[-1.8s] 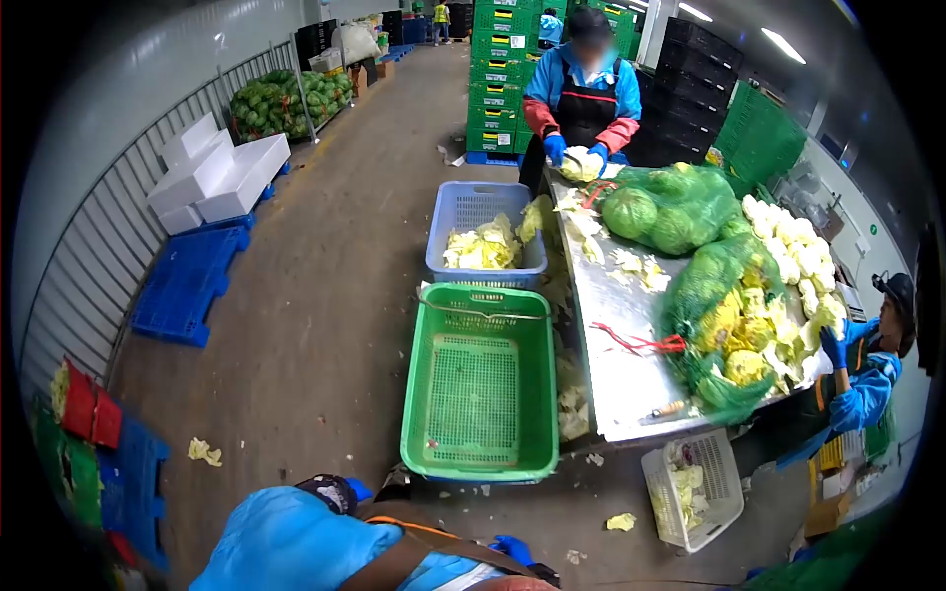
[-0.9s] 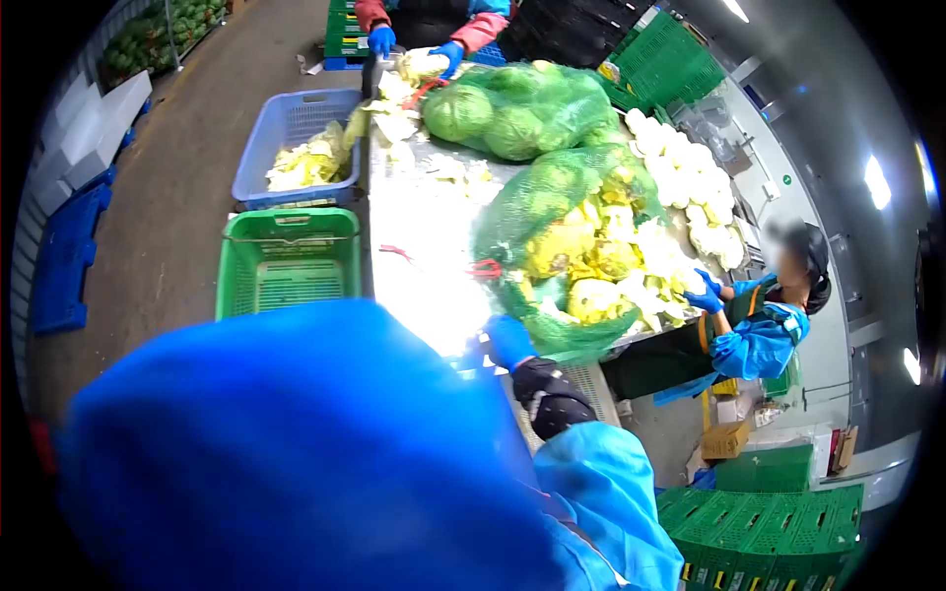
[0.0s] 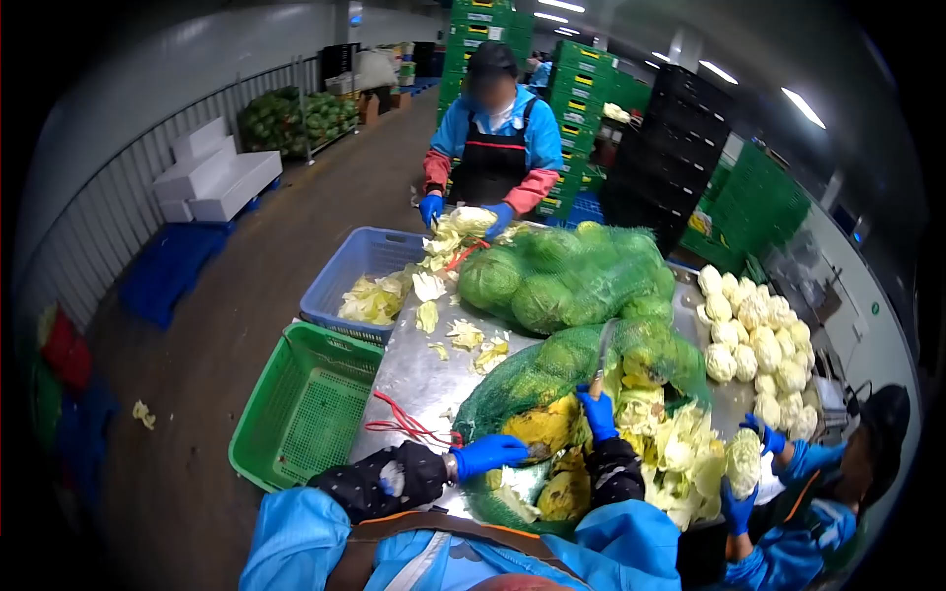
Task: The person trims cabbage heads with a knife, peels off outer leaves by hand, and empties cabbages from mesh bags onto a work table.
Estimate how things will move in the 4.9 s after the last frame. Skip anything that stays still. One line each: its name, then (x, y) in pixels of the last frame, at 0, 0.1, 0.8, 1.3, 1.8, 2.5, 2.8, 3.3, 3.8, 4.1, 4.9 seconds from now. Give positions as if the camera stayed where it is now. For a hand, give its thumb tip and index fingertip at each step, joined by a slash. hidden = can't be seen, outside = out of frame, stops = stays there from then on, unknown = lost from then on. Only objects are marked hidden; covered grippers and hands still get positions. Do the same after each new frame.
curved knife with wooden handle: (600, 363) (593, 361) (524, 468) (444, 390) (438, 455) (447, 424) (453, 429) (455, 436) hidden hidden hidden
large pale cabbage: (541, 427) (537, 428) (442, 473) (365, 423) (383, 422) (414, 418) (416, 423) (411, 430) (372, 429) (381, 437) (386, 436)
cabbage stem end: hidden hidden (462, 479) hidden hidden hidden hidden hidden hidden (414, 332) (414, 332)
left hand: (527, 453)/(529, 452) (502, 443)/(491, 431) (429, 424)/(449, 439) (360, 418)/(329, 377) (381, 406)/(368, 376) (422, 384)/(411, 361) (433, 380)/(424, 354) (427, 385)/(420, 356) (346, 408)/(343, 385) (342, 445)/(336, 430) (367, 414)/(355, 398)
right hand: (579, 392)/(580, 391) (572, 392)/(575, 394) (470, 487)/(489, 473) (403, 422)/(416, 409) (424, 464)/(432, 453) (439, 441)/(444, 431) (443, 448)/(450, 438) (436, 457)/(441, 452) (384, 365)/(385, 371) (426, 460)/(438, 443) (422, 433)/(435, 417)

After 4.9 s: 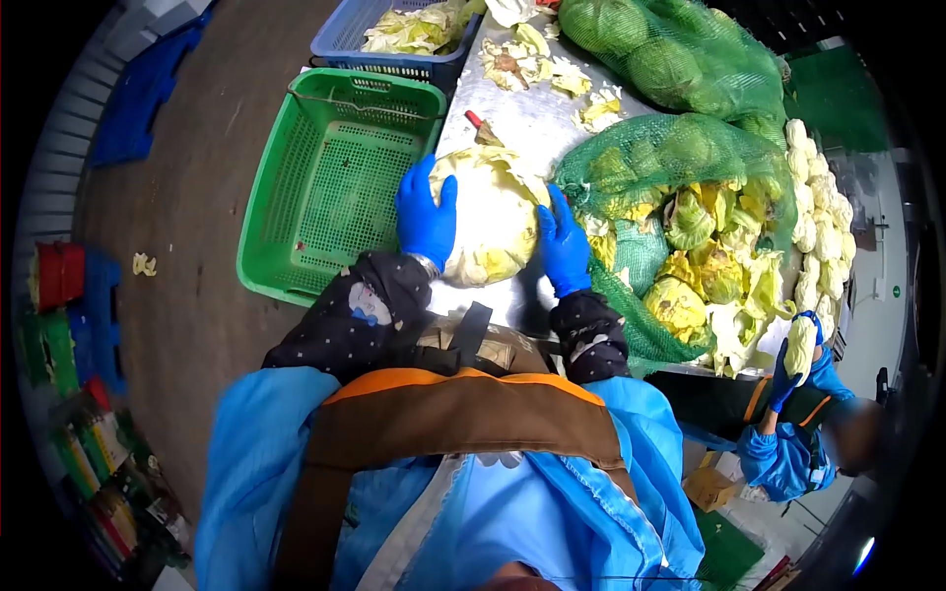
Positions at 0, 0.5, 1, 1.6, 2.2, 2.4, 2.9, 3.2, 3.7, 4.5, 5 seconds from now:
curved knife with wooden handle: hidden hidden hidden hidden hidden hidden hidden (531, 249) (556, 233) (599, 206) (550, 136)
large pale cabbage: (482, 216) (481, 228) (481, 225) (494, 223) (491, 227) (495, 224) (504, 228) (509, 230) (511, 229) stops
left hand: (454, 183)/(430, 158) (499, 183)/(473, 157) (390, 167)/(380, 158) (475, 174)/(458, 147) (477, 136)/(449, 136) (455, 129)/(423, 106) (480, 182)/(478, 166) (475, 198)/(465, 180) (473, 201)/(463, 181) (485, 190)/(484, 168) (485, 191)/(485, 171)
right hand: (540, 212)/(554, 189) (495, 273)/(544, 224) (544, 269)/(565, 220) (555, 222)/(563, 211) (512, 287)/(555, 232) (555, 275)/(585, 236) (561, 254)/(586, 230) (542, 278)/(572, 247) (542, 272)/(577, 245) (568, 233)/(606, 178) (540, 162)/(562, 154)

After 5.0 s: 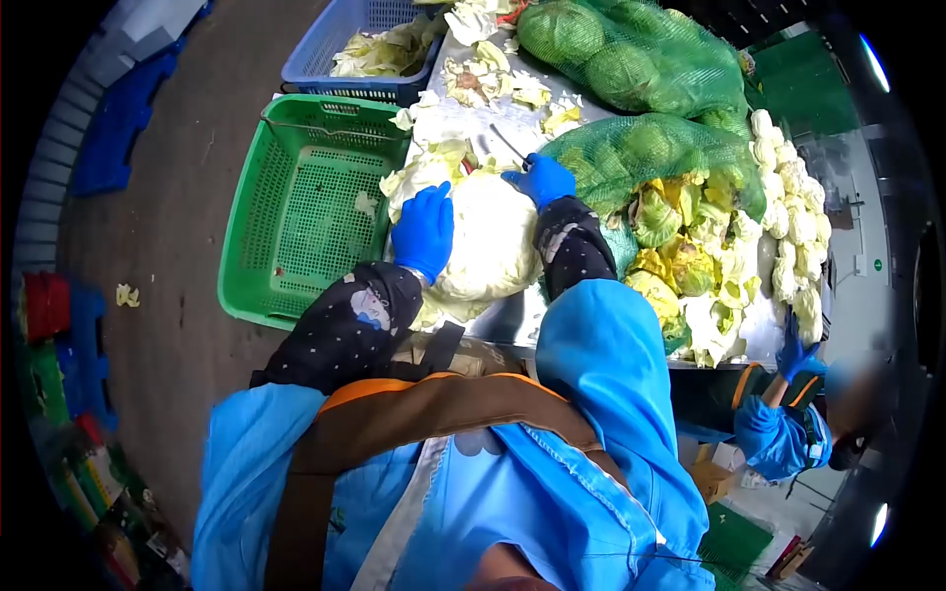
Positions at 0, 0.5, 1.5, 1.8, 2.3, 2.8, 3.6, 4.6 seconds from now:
curved knife with wooden handle: (511, 148) (541, 225) (537, 244) (541, 213) (590, 189) (546, 203) (495, 279) (564, 225)
large pale cabbage: (482, 235) (476, 228) (501, 237) (499, 238) (502, 242) (491, 279) (459, 261) (466, 255)
left hand: (450, 205)/(449, 186) (458, 247)/(421, 223) (500, 257)/(481, 172) (503, 262)/(486, 173) (495, 261)/(476, 178) (461, 329)/(496, 256) (442, 255)/(439, 233) (439, 243)/(448, 232)
right hand: (503, 174)/(525, 164) (513, 251)/(540, 215) (538, 265)/(566, 250) (529, 231)/(570, 192) (568, 200)/(577, 199) (536, 219)/(557, 210) (506, 302)/(543, 267) (542, 243)/(562, 235)

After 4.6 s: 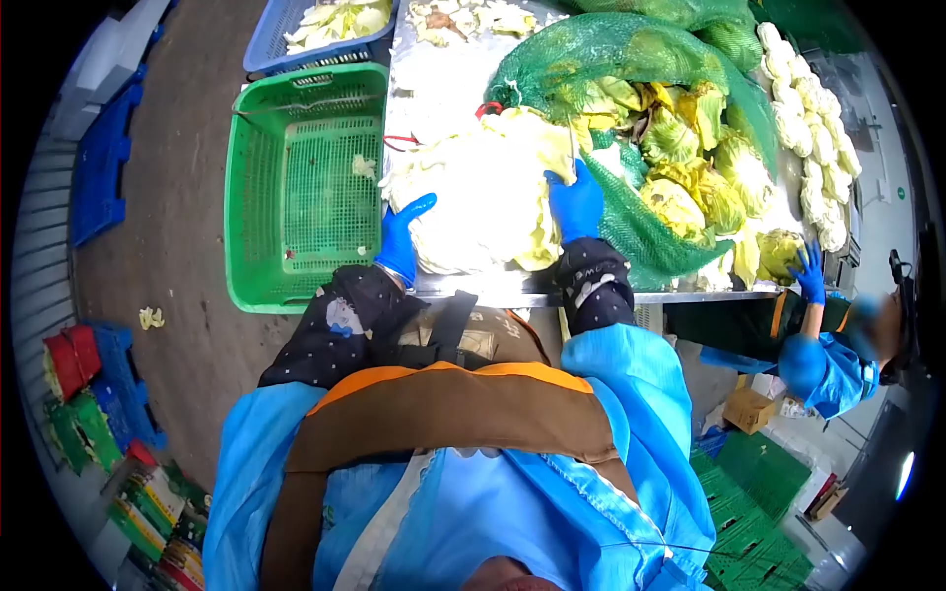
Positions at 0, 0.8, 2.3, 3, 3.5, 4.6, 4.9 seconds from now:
curved knife with wooden handle: (572, 155) (552, 172) hidden (495, 172) (561, 204) (526, 203) (544, 192)
large pale cabbage: (466, 204) (458, 201) (448, 211) (398, 178) (403, 178) (421, 173) (415, 165)
left hand: (432, 198)/(442, 183) (409, 180)/(398, 115) (398, 211)/(414, 195) (328, 196)/(341, 153) (331, 185)/(354, 154) (337, 175)/(360, 141) (326, 178)/(361, 144)
right hand: (551, 177)/(572, 166) (543, 183)/(523, 171) (501, 151)/(520, 148) (494, 196)/(509, 167) (534, 203)/(547, 195) (487, 242)/(495, 212) (526, 231)/(536, 205)

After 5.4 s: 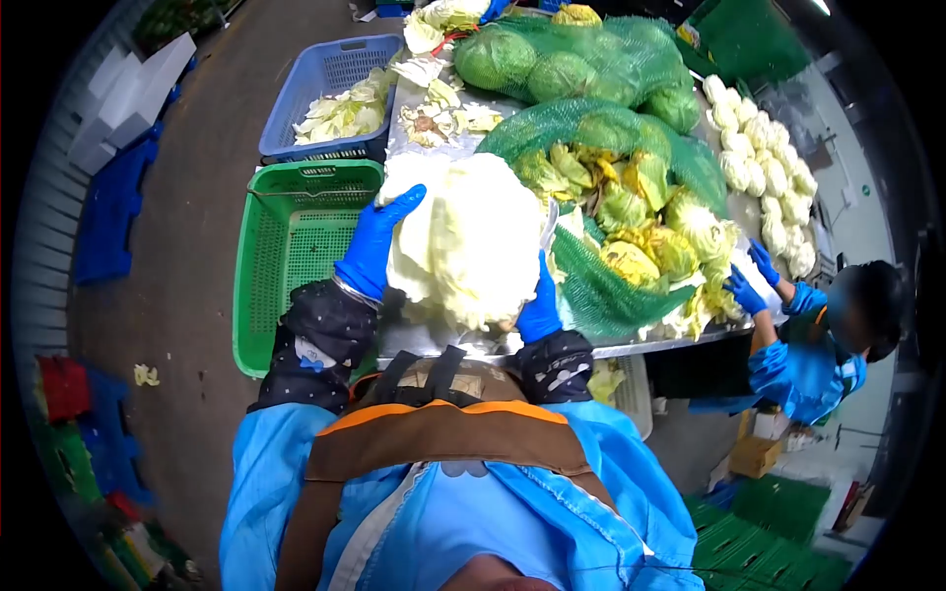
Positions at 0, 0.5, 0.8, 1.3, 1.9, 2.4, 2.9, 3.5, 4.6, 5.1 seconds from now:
curved knife with wooden handle: (548, 236) (558, 253) (565, 264) (575, 282) (653, 306) (748, 235) (748, 199) (655, 232) (671, 329) (582, 266)
large pale cabbage: (470, 242) (542, 236) (561, 270) (507, 251) (612, 233) (725, 185) (743, 175) (734, 169) stops
small yellowed cabbage: (630, 264) (630, 264) (630, 264) (630, 264) (630, 264) (630, 264) (630, 264) (630, 264) (643, 289) (469, 244)
bunch of pale outer cabbage leaves: (504, 244) (504, 244) (504, 244) (504, 244) (496, 251) (473, 252) (473, 252) (409, 261) (336, 254) (336, 254)
left hand: (415, 197)/(422, 178) (539, 253)/(517, 166) (433, 214)/(399, 161) (445, 252)/(422, 196) (510, 259)/(503, 194) (518, 299)/(514, 236) (542, 288)/(520, 234) (437, 286)/(451, 249) (628, 277)/(626, 261) (457, 236)/(454, 207)
right hand: (535, 251)/(510, 239) (573, 251)/(550, 226) (582, 259)/(559, 231) (547, 292)/(559, 261) (671, 288)/(644, 258) (756, 207)/(732, 198) (751, 184)/(748, 179) (637, 249)/(632, 230) (661, 320)/(661, 316) (548, 288)/(547, 271)

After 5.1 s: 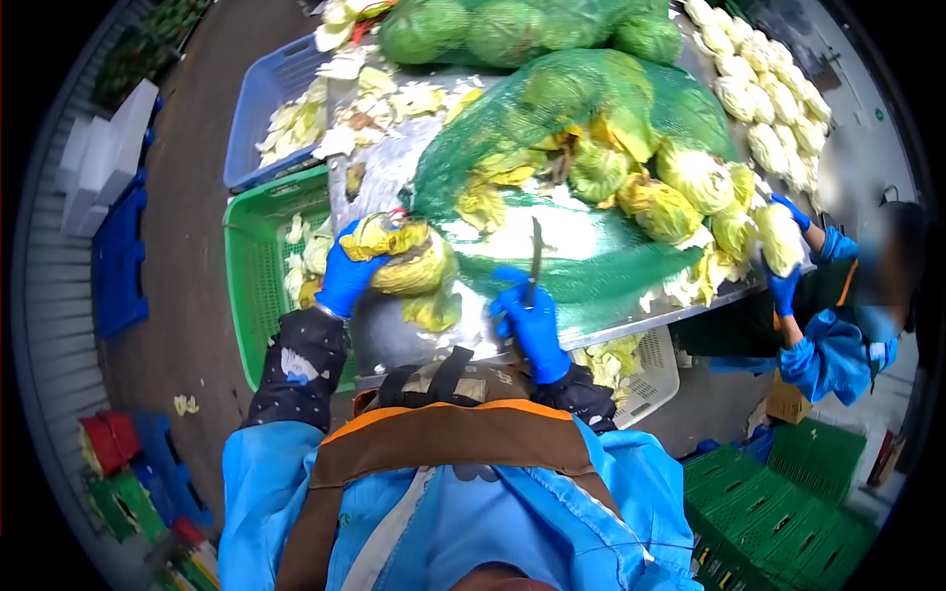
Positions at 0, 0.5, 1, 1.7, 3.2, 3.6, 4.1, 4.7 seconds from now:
curved knife with wooden handle: (535, 263) (533, 265) (531, 267) hidden (434, 336) (441, 329) (438, 321) (479, 278)
small yellowed cabbage: (405, 259) (421, 287) (422, 292) (435, 281) (408, 324) (409, 324) (410, 321) (418, 319)
wilted yellow cabbage leaf: hidden (442, 193) (479, 254) stops
left hand: (391, 253)/(383, 221) (443, 286)/(403, 216) (414, 258)/(394, 235) (418, 260)/(401, 244) (384, 319)/(368, 300) (376, 306)/(376, 285) (379, 306)/(377, 285) (420, 314)/(382, 275)
right hand: (494, 298)/(495, 274) (442, 222)/(454, 203) (538, 310)/(546, 289) (480, 320)/(482, 299) (457, 349)/(465, 302) (464, 334)/(464, 286) (462, 325)/(457, 281) (474, 308)/(471, 282)

